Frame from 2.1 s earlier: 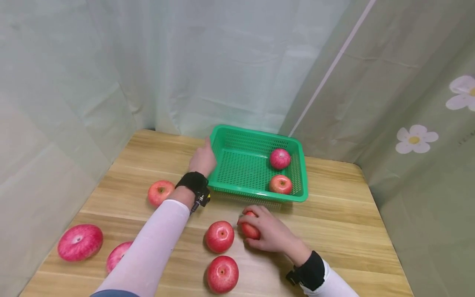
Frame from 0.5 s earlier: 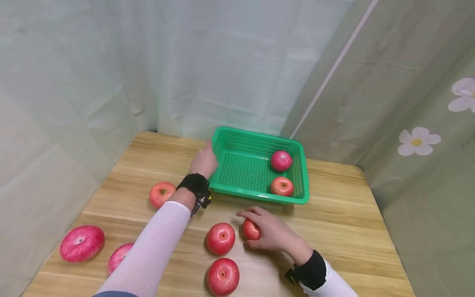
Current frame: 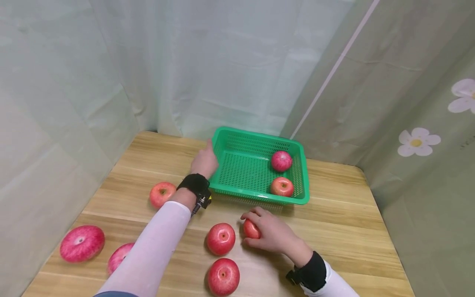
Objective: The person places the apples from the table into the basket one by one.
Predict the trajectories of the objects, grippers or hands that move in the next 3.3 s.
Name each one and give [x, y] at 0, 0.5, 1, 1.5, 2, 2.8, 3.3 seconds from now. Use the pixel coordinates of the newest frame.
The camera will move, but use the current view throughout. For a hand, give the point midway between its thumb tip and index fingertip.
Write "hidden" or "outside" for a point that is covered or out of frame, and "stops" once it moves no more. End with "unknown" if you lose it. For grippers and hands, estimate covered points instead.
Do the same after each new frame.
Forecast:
small red-orange apple: [253, 229] [255, 228] [259, 223] [261, 218] [263, 207] [269, 182] [268, 179]
right hand: [235, 231] [237, 231] [242, 225] [242, 220] [245, 207] [250, 182] [250, 178]

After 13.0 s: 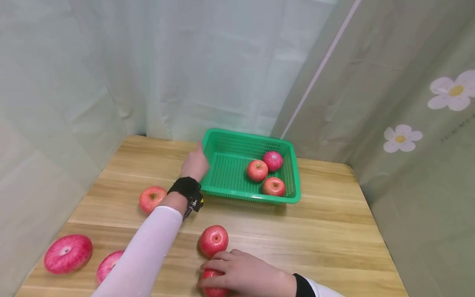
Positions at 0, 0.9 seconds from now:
red apple: [215, 280] [249, 193]
right hand: [197, 296] [235, 200]

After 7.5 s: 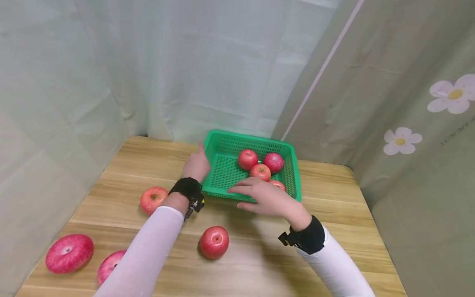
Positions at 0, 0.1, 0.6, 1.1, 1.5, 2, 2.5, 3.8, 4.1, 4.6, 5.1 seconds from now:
red apple: [215, 242] [215, 242] [215, 242] [214, 242] [212, 243] [212, 244] [212, 245] [234, 229] [237, 224] [241, 208] [249, 178]
right hand: [225, 201] [223, 206] [213, 232] [201, 253] [200, 255] [200, 255] [197, 257] [215, 236] [219, 230] [225, 214] [235, 178]

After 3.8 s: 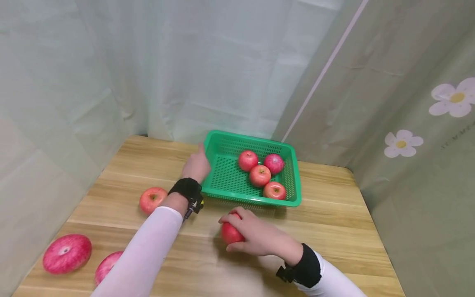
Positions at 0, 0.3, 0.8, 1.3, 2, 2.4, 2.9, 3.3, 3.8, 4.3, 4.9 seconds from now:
red apple: [234, 230] [236, 225] [240, 210] [249, 180] [243, 185] stops
right hand: [215, 238] [218, 231] [225, 215] [234, 179] [226, 183] [227, 185] [225, 184] [226, 184] [235, 182] [288, 160] [284, 168]

